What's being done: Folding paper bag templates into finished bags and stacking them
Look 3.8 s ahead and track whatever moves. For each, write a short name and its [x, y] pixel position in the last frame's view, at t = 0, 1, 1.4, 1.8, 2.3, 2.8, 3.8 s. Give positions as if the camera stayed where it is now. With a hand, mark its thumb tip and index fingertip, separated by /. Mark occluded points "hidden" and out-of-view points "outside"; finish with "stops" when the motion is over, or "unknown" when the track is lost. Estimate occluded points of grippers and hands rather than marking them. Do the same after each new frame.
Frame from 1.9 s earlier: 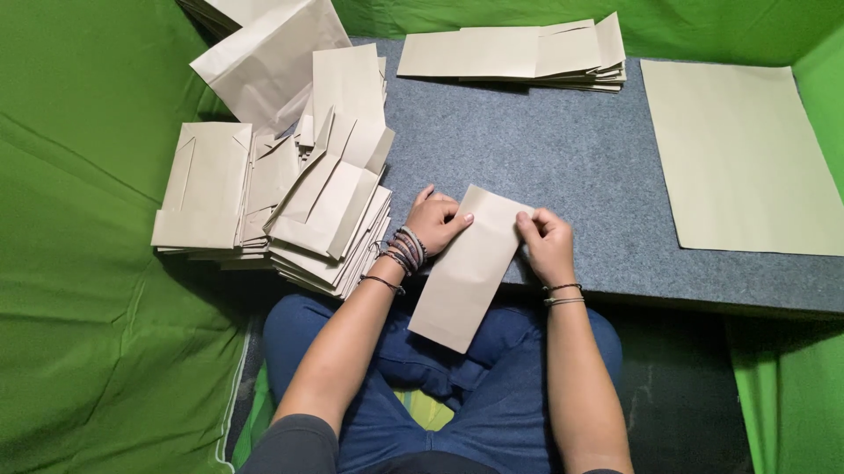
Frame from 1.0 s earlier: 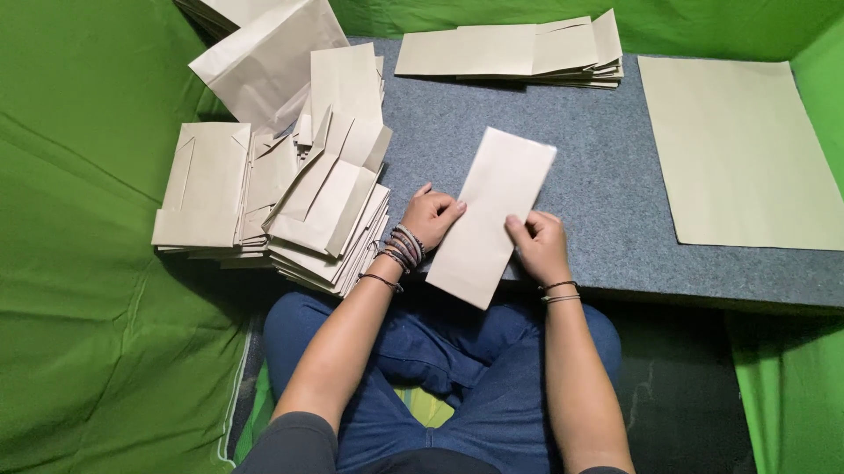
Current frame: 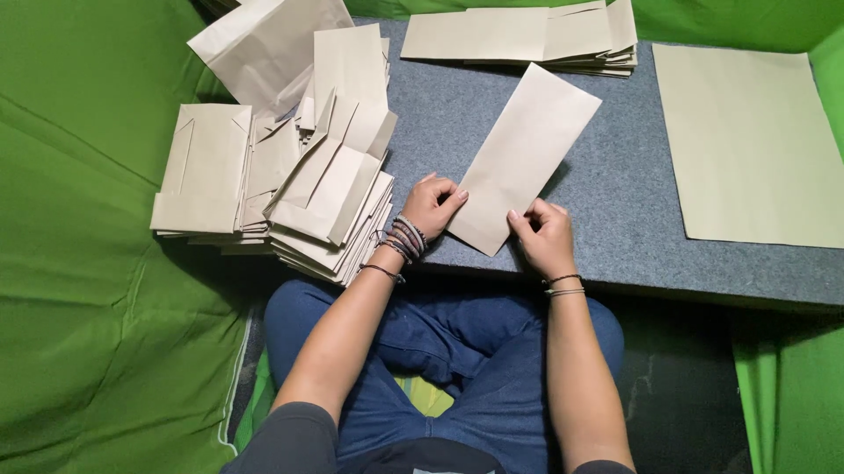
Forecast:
narrow folded beige paper bag: [522, 159] [499, 248] [484, 257] [479, 266] [471, 253] [466, 242] [476, 211]
left hand: [466, 193]/[459, 203] [451, 180]/[461, 187] [465, 194]/[454, 207] [466, 197]/[458, 207] [465, 194]/[455, 207] [460, 189]/[452, 204] [451, 179]/[452, 198]
right hand: [511, 213]/[517, 220] [532, 214]/[528, 194] [528, 206]/[532, 184] [517, 209]/[514, 204] [519, 190]/[515, 200] [510, 199]/[507, 211] [509, 202]/[507, 217]

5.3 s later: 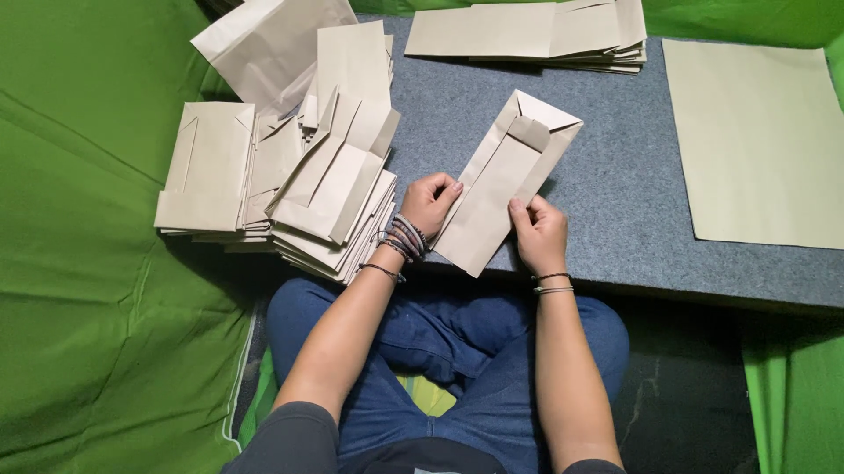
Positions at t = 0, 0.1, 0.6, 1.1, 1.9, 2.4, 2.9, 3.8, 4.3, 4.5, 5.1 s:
narrow folded beige paper bag: [502, 183] [506, 181] [519, 166] [513, 232] [491, 228] [475, 252] [464, 267] [474, 280] [471, 278] stops
left hand: [459, 183]/[460, 194] [461, 183]/[461, 194] [461, 184]/[459, 191] [463, 181]/[462, 171] [463, 189]/[451, 205] [465, 192]/[452, 209] [466, 188]/[455, 206] [477, 205]/[471, 208] [475, 206]/[469, 209] [480, 211]/[475, 211] [479, 216]/[475, 216]
right hand: [514, 196]/[512, 212] [518, 196]/[514, 212] [511, 206]/[514, 214] [537, 208]/[550, 198] [539, 200]/[535, 180] [522, 201]/[531, 178] [517, 204]/[514, 189] [504, 213]/[498, 195] [495, 220]/[493, 195] [489, 224]/[493, 183] [487, 231]/[490, 181]

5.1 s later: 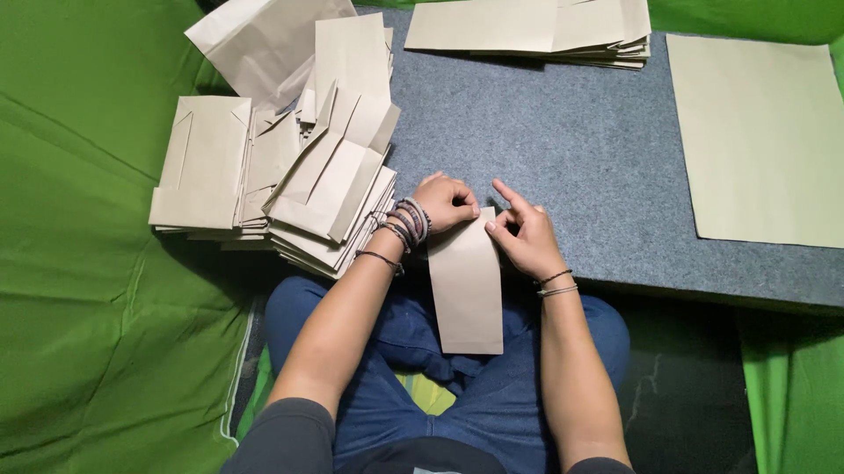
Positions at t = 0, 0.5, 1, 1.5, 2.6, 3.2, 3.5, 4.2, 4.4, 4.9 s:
narrow folded beige paper bag: [467, 278] [463, 270] [468, 258] [476, 249] [501, 209] stops
left hand: [480, 213]/[476, 213] [479, 206]/[476, 209] [467, 182]/[463, 185] [457, 166]/[454, 173] [472, 178]/[458, 138] [496, 215]/[494, 172] [497, 215]/[494, 172] [496, 215]/[494, 172] [496, 215]/[494, 172] [494, 214]/[480, 167]
right hand: [488, 229]/[492, 178] [485, 228]/[491, 178] [485, 230]/[492, 182] [491, 234]/[489, 191] [537, 191]/[545, 184] [501, 213]/[528, 181] [501, 213]/[528, 180] [486, 227]/[520, 180] [486, 230]/[518, 182] [502, 235]/[534, 188]

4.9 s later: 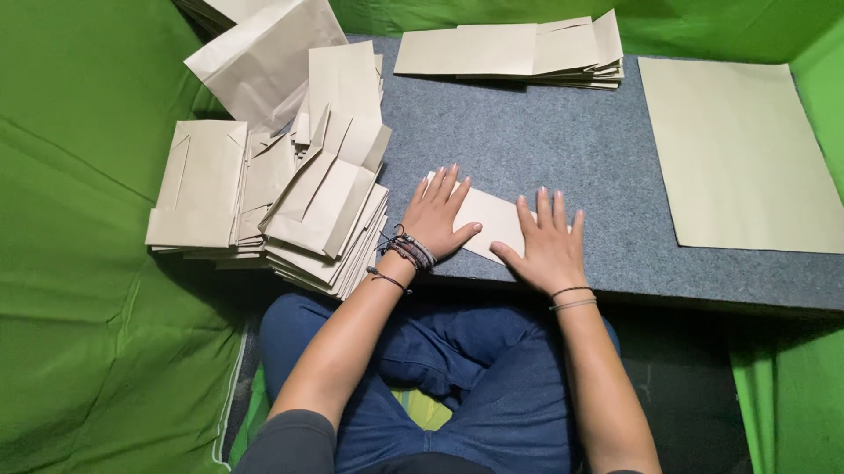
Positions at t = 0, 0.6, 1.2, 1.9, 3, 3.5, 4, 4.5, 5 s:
left hand: [483, 227]/[468, 182] [478, 223]/[460, 178] [468, 221]/[451, 176] [468, 221]/[449, 176] [468, 222]/[450, 176] [484, 231]/[484, 187] [514, 245]/[531, 209] [504, 242]/[518, 207] [448, 215]/[458, 181]
right hand: [492, 246]/[520, 201] [498, 245]/[525, 202] [498, 222]/[525, 191] [466, 236]/[490, 199] [508, 238]/[540, 207] [516, 237]/[541, 207] [521, 241]/[532, 209] stops

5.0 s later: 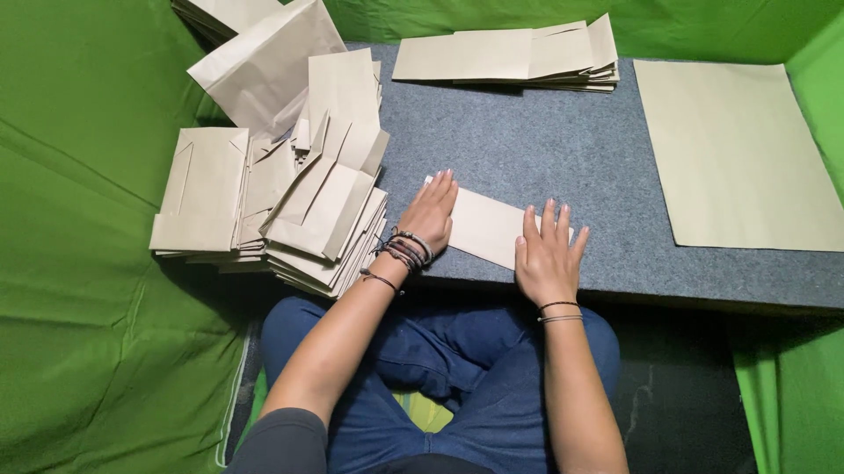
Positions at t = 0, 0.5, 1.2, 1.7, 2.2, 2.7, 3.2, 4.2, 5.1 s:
narrow folded beige paper bag: [489, 228] [487, 218] [488, 217] [487, 217] [492, 215] [497, 215] [500, 215] [500, 205] [515, 180]
left hand: [447, 218]/[456, 184] [451, 227]/[445, 190] [453, 227]/[443, 190] [469, 246]/[440, 187] [471, 255]/[443, 184] [468, 256]/[441, 186] [463, 252]/[449, 193] [417, 202]/[420, 198] [413, 186]/[432, 181]
right hand: [521, 241]/[529, 211] [524, 221]/[527, 190] [523, 217]/[545, 188] [548, 214]/[568, 201] [556, 220]/[571, 189] [572, 218]/[583, 201] [578, 212]/[579, 198] [572, 219]/[576, 210] [587, 200]/[591, 197]

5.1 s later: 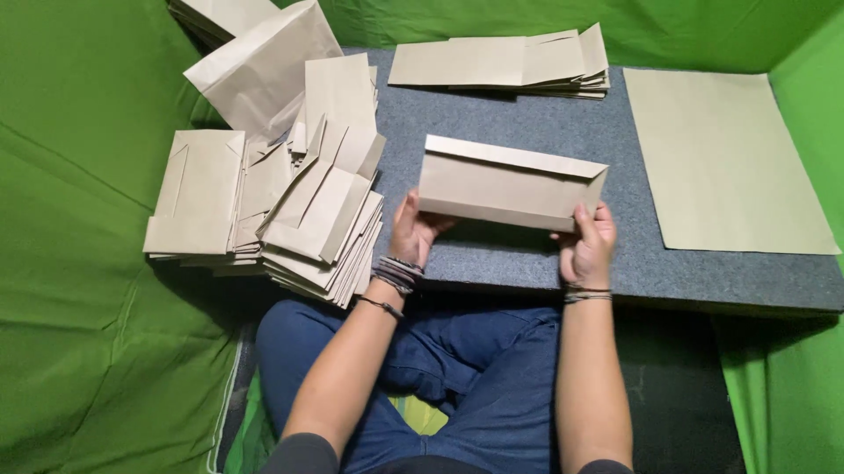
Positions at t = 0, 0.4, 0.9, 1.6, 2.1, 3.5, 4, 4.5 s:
narrow folded beige paper bag: [510, 183] [484, 175] [479, 188] [504, 185] [515, 186] [468, 186] [450, 185] [457, 178]
left hand: [411, 189]/[429, 184] [448, 201]/[459, 212] [472, 213]/[472, 219] [472, 213]/[473, 218] [452, 207]/[460, 216] [466, 215]/[465, 216] [482, 217]/[470, 213] [506, 211]/[492, 210]
right hand: [581, 203]/[585, 201] [529, 199]/[516, 197] [486, 205]/[490, 210] [477, 211]/[484, 210] [483, 209]/[492, 204] [520, 201]/[508, 210] [514, 202]/[502, 219] [513, 203]/[506, 211]

